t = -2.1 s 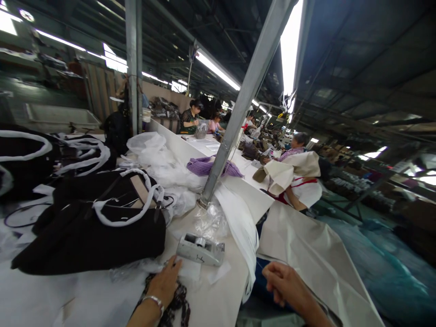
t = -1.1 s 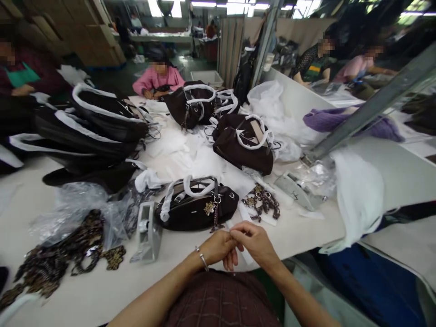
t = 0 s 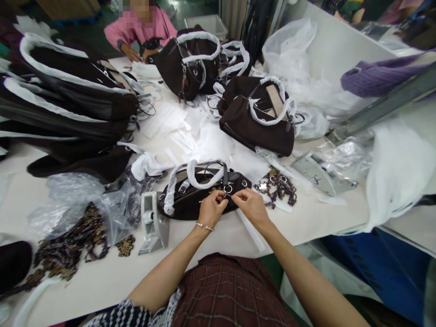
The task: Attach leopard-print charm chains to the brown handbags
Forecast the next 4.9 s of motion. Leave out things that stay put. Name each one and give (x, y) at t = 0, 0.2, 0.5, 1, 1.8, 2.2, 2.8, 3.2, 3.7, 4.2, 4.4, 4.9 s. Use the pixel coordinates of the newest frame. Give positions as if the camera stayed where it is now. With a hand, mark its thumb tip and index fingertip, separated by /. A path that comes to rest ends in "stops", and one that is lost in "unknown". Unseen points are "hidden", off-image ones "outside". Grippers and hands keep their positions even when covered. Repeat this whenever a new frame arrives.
leopard-print charm chain: (227, 195) (226, 195) (227, 196) (227, 204) (225, 201) stops
left hand: (225, 200)/(225, 196) (225, 200)/(225, 195) (226, 200)/(225, 195) (224, 191)/(224, 196) (225, 191)/(223, 186) (223, 194)/(223, 194) (223, 193)/(222, 195) (224, 193)/(223, 197) (220, 193)/(221, 195) (213, 182)/(215, 186) (221, 185)/(221, 187) (219, 189)/(222, 190)
right hand: (236, 196)/(234, 199) (234, 195)/(233, 199) (232, 194)/(231, 198) (233, 193)/(231, 196) (229, 191)/(227, 190) (227, 194)/(226, 195) (228, 198)/(226, 199) (228, 197)/(228, 197) (226, 196)/(226, 196) (232, 184)/(233, 182) (228, 187)/(228, 184) (228, 190)/(228, 189)

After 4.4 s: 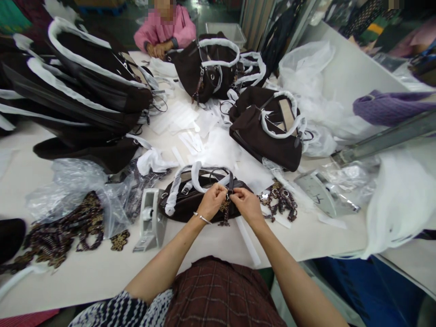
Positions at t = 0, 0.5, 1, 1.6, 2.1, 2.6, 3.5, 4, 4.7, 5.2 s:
leopard-print charm chain: (225, 208) (226, 209) (227, 209) (228, 210) (231, 211) (229, 211) (232, 212) stops
left hand: (225, 192)/(225, 193) (223, 196)/(227, 197) (223, 200)/(226, 194) (222, 201)/(224, 193) (227, 202)/(227, 194) (227, 201)/(228, 192) (238, 198)/(238, 201) (240, 207)/(239, 209) (238, 207)/(238, 207) (232, 197)/(232, 202)
right hand: (232, 195)/(232, 192) (232, 198)/(232, 197) (230, 200)/(232, 198) (231, 203)/(229, 200) (234, 203)/(235, 204) (235, 199)/(233, 200) (246, 191)/(245, 191) (255, 186)/(254, 182) (238, 194)/(237, 191) (241, 195)/(241, 194)

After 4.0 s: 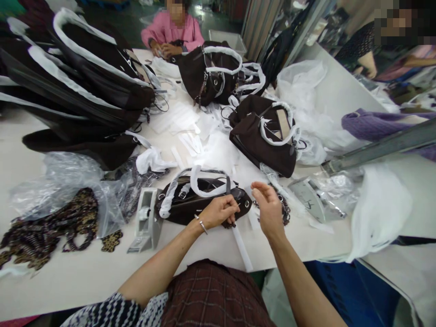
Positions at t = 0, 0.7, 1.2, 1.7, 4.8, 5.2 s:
brown handbag with wrapped handles: (200, 200) (199, 200) (198, 200) (198, 200) (205, 66) (205, 66)
brown handbag with wrapped handles: (264, 139) (264, 139) (264, 139) (264, 139) (262, 141) (227, 168)
leopard-print charm chain: (230, 219) (231, 218) (230, 217) (230, 215) (199, 92) (199, 92)
left hand: (239, 210)/(238, 212) (238, 209)/(237, 210) (232, 200)/(231, 205) (232, 201)/(232, 205) unknown
right hand: (254, 190)/(254, 186) (238, 197)/(237, 194) (241, 198)/(240, 197) (236, 200)/(235, 198) (274, 134)/(275, 136) (243, 143)/(247, 150)

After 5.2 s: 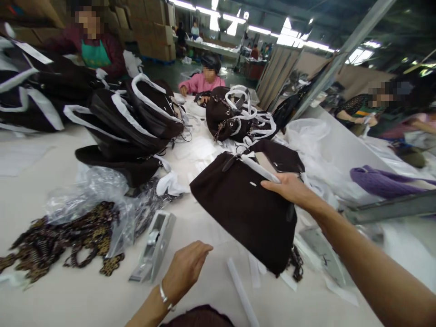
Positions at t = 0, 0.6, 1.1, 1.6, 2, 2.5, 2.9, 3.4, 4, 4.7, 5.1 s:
brown handbag with wrapped handles: (249, 209) (219, 237) (207, 251) (224, 241) (203, 239) (206, 235) stops
leopard-print charm chain: hidden hidden hidden hidden hidden (286, 257) (299, 256) (263, 260) (237, 263) stops
left hand: (205, 252)/(212, 251) (201, 232)/(199, 233) (238, 253)/(243, 241) (253, 250)/(254, 249) (230, 228)/(225, 238) (229, 221)/(227, 221) (267, 256)/(271, 241) (249, 257)/(250, 257) (238, 247)/(241, 246) (233, 256)/(234, 251) (226, 238)/(227, 238)
right hand: (260, 185)/(262, 191) (257, 189)/(253, 191) (229, 164)/(216, 174) (256, 131)/(230, 149) (280, 233)/(280, 235) (278, 255)/(281, 251) (306, 253)/(298, 252) (280, 260)/(274, 259) (241, 258)/(238, 249) (245, 257)/(243, 261) (241, 256)/(236, 255)

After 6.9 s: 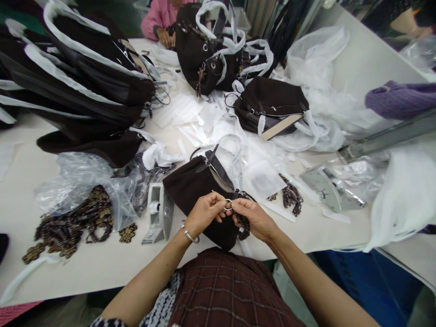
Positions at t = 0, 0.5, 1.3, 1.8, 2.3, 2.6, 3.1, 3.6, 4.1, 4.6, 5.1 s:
leopard-print charm chain: (239, 218) (252, 216) (250, 204) (247, 205) (247, 206) stops
left hand: (230, 201)/(226, 205) (232, 195)/(235, 194) (246, 187)/(240, 189) (243, 191)/(239, 193) (242, 191)/(237, 193) (241, 192)/(237, 194) (240, 192)/(238, 194) stops
right hand: (233, 204)/(229, 207) (248, 203)/(248, 208) (248, 192)/(248, 197) (244, 193)/(246, 199) (246, 194)/(247, 200) (245, 194)/(247, 201) (244, 196)/(246, 204) (244, 195)/(246, 202) (245, 199)/(242, 201) (246, 199)/(243, 201) (247, 196)/(244, 199)

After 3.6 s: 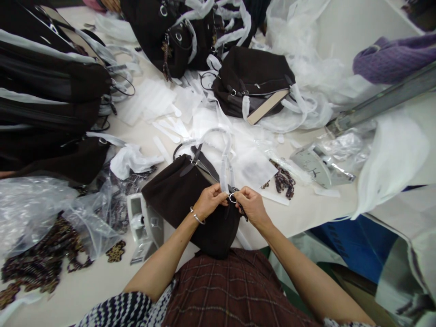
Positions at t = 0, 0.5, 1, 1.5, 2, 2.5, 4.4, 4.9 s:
brown handbag with wrapped handles: (191, 204) (191, 203) (191, 203) (191, 203) (190, 203) (192, 203) (196, 209) (233, 156)
leopard-print charm chain: (240, 206) (239, 210) (240, 210) (240, 207) (240, 207) (237, 203) (222, 209) hidden
left hand: (231, 193)/(229, 194) (228, 192)/(227, 192) (230, 194)/(229, 194) (231, 194)/(229, 194) (231, 195)/(229, 195) (229, 190)/(226, 192) (222, 205)/(223, 203) (288, 184)/(302, 179)
right hand: (234, 192)/(237, 199) (236, 197)/(233, 198) (237, 196)/(234, 199) (238, 193)/(235, 196) (237, 196)/(234, 199) (240, 191)/(238, 191) (308, 187)/(306, 182) (301, 186)/(299, 184)

